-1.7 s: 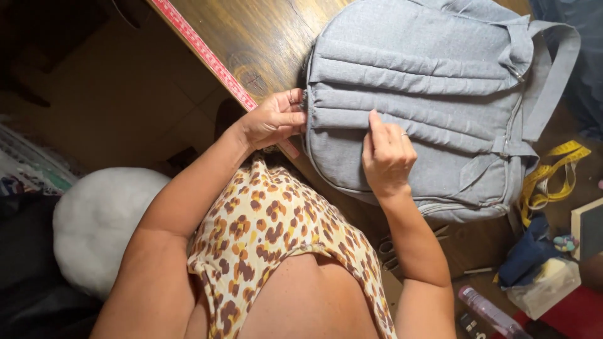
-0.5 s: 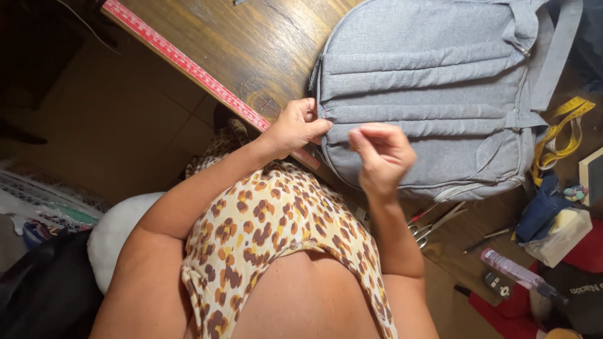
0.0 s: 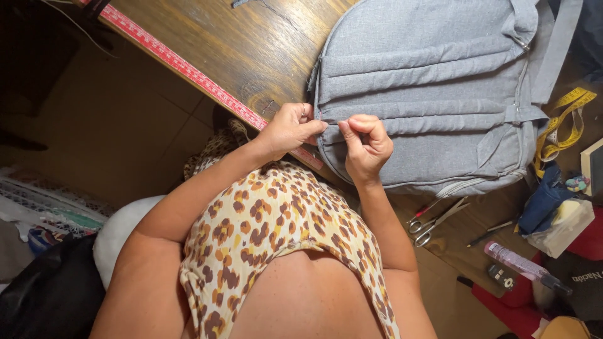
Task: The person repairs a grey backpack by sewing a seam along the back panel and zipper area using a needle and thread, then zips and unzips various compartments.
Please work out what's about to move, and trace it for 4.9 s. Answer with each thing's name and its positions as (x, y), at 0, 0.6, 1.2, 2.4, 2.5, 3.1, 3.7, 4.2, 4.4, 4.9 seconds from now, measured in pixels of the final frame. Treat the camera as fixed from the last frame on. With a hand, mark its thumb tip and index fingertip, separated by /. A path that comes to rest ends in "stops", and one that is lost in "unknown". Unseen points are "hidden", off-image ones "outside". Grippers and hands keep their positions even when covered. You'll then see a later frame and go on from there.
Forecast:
white-headed sewing pin: (334, 124) (328, 124) (336, 125) (341, 126) (340, 126) (342, 126) (337, 125) (350, 110) stops
left hand: (325, 127)/(325, 124) (325, 128)/(324, 122) (327, 129)/(328, 125) (329, 127)/(331, 121) (329, 128)/(330, 122) (330, 130)/(332, 121) (327, 138)/(330, 124) (319, 123)/(325, 118) (321, 122)/(326, 118) (321, 103)/(317, 113)
right hand: (341, 121)/(350, 124) (333, 121)/(339, 127) (346, 124)/(348, 122) (350, 122)/(351, 127) (347, 123)/(350, 127) (350, 129)/(355, 124) (339, 129)/(344, 123) (316, 137)/(330, 141) (326, 132)/(332, 138) (331, 134)/(341, 135)

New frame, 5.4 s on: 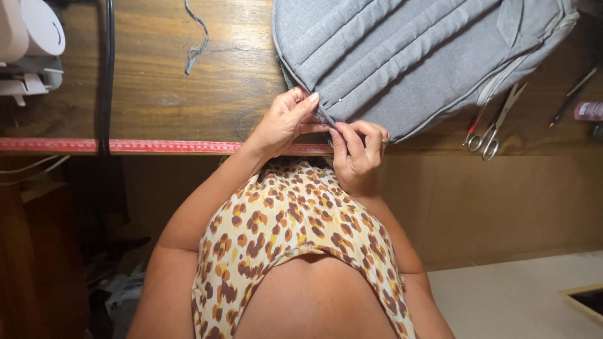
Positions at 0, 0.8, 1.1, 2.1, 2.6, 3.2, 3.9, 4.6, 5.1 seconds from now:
grey backpack: (410, 55) (400, 55) (400, 55) (395, 60) (393, 61) (390, 65) (388, 65) (394, 63) (398, 62)
left hand: (317, 100)/(319, 104) (327, 121)/(322, 91) (324, 126)/(316, 76) (332, 116)/(323, 93) (329, 115)/(322, 86) (326, 116)/(323, 88) (331, 117)/(326, 88) (330, 120)/(329, 94) (336, 125)/(329, 102)
right hand: (334, 126)/(339, 124) (339, 114)/(358, 105) (335, 113)/(352, 105) (336, 127)/(341, 116) (338, 123)/(335, 117) (342, 123)/(340, 118) (343, 134)/(340, 121) (346, 123)/(346, 120) (347, 124)/(348, 121)

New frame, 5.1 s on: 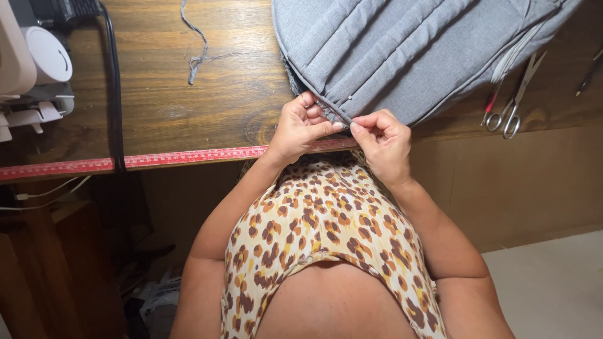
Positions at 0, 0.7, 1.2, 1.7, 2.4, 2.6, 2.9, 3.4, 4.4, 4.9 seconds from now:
grey backpack: (403, 52) (405, 38) (395, 3) (395, 25) (408, 19) (403, 12) (399, 18) (382, 1) (320, 39) (324, 24)
left hand: (342, 125)/(334, 100) (322, 93)/(320, 107) (330, 77)/(334, 63) (304, 47)/(311, 51) (283, 68)/(282, 69) (275, 65)/(272, 81) (279, 64)/(269, 81) (271, 66)/(261, 82) (247, 106)/(261, 72) (311, 44)/(305, 9)
right hand: (353, 122)/(354, 119) (339, 121)/(339, 114) (359, 79)/(360, 71) (362, 107)/(367, 97) (355, 105)/(362, 98) (344, 100)/(344, 96) (345, 96)/(342, 92) (334, 105)/(328, 98) (408, 93)/(418, 108) (486, 12)/(496, 11)

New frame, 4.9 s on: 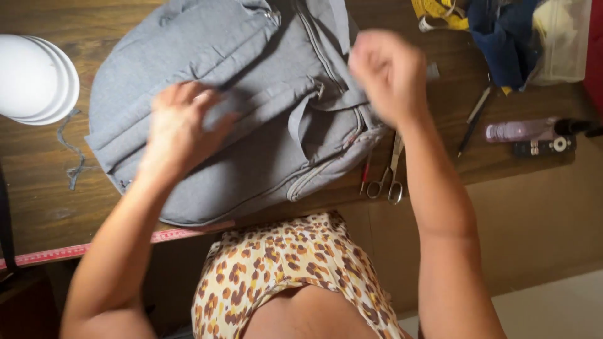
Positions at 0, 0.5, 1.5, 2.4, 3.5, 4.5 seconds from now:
grey backpack: (236, 105) (234, 112) (286, 4) (244, 125) (245, 129) (248, 121)
left hand: (236, 120)/(223, 98) (295, 158)/(297, 118) (156, 117)/(108, 110) (128, 175)/(120, 161) (283, 150)/(278, 138) (311, 158)/(298, 118)
right hand: (349, 63)/(358, 59) outside outside (404, 131)/(381, 127) (330, 144)/(333, 124) (303, 145)/(312, 119)

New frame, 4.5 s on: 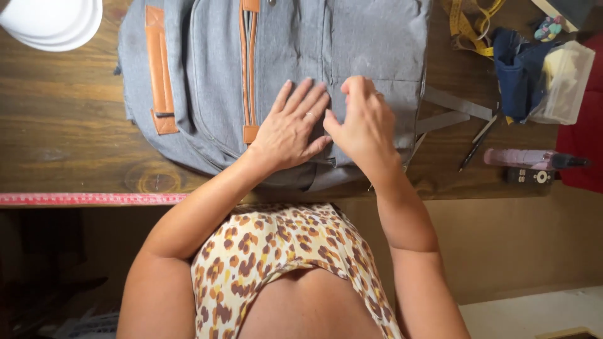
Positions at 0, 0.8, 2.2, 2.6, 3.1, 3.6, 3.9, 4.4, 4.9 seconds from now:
grey backpack: (275, 85) (276, 83) (275, 94) (275, 97) (278, 96) (282, 106) (286, 106) (285, 110) (296, 100)
left hand: (328, 139)/(326, 95) (341, 140)/(360, 128) (357, 142)/(347, 135) (356, 127)/(352, 124) (334, 145)/(336, 145) (342, 37)/(321, 52) (320, 35)/(296, 21) (269, 35)/(241, 9) (218, 34)/(209, 41)
right hand: (327, 124)/(344, 100) (362, 99)/(374, 110) (367, 135)/(376, 141) (382, 111)/(381, 128) (395, 56)/(407, 59) (332, 21)/(336, 25) (339, 32)/(342, 34) (338, 67)/(329, 35) (316, 72)/(339, 78)

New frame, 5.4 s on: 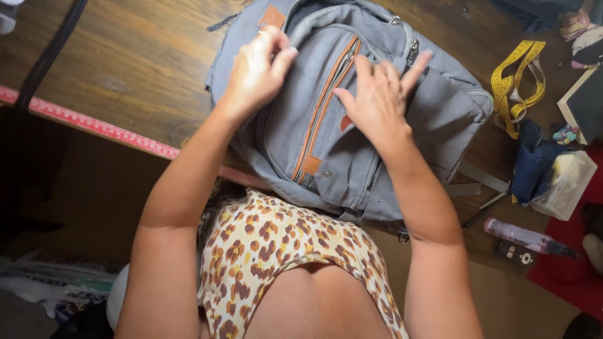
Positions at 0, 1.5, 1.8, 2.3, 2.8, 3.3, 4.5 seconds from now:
grey backpack: (344, 113) (329, 27) (326, 3) outside (357, 54) (338, 79) (283, 54)
left hand: (294, 56)/(285, 55) (275, 30)/(261, 30) outside outside (281, 40)/(239, 36) (273, 24)/(236, 33) (312, 133)/(297, 126)
right hand: (337, 94)/(361, 68) outside outside outside/(215, 4) (243, 63)/(236, 55) (265, 60)/(274, 34) (358, 136)/(362, 143)

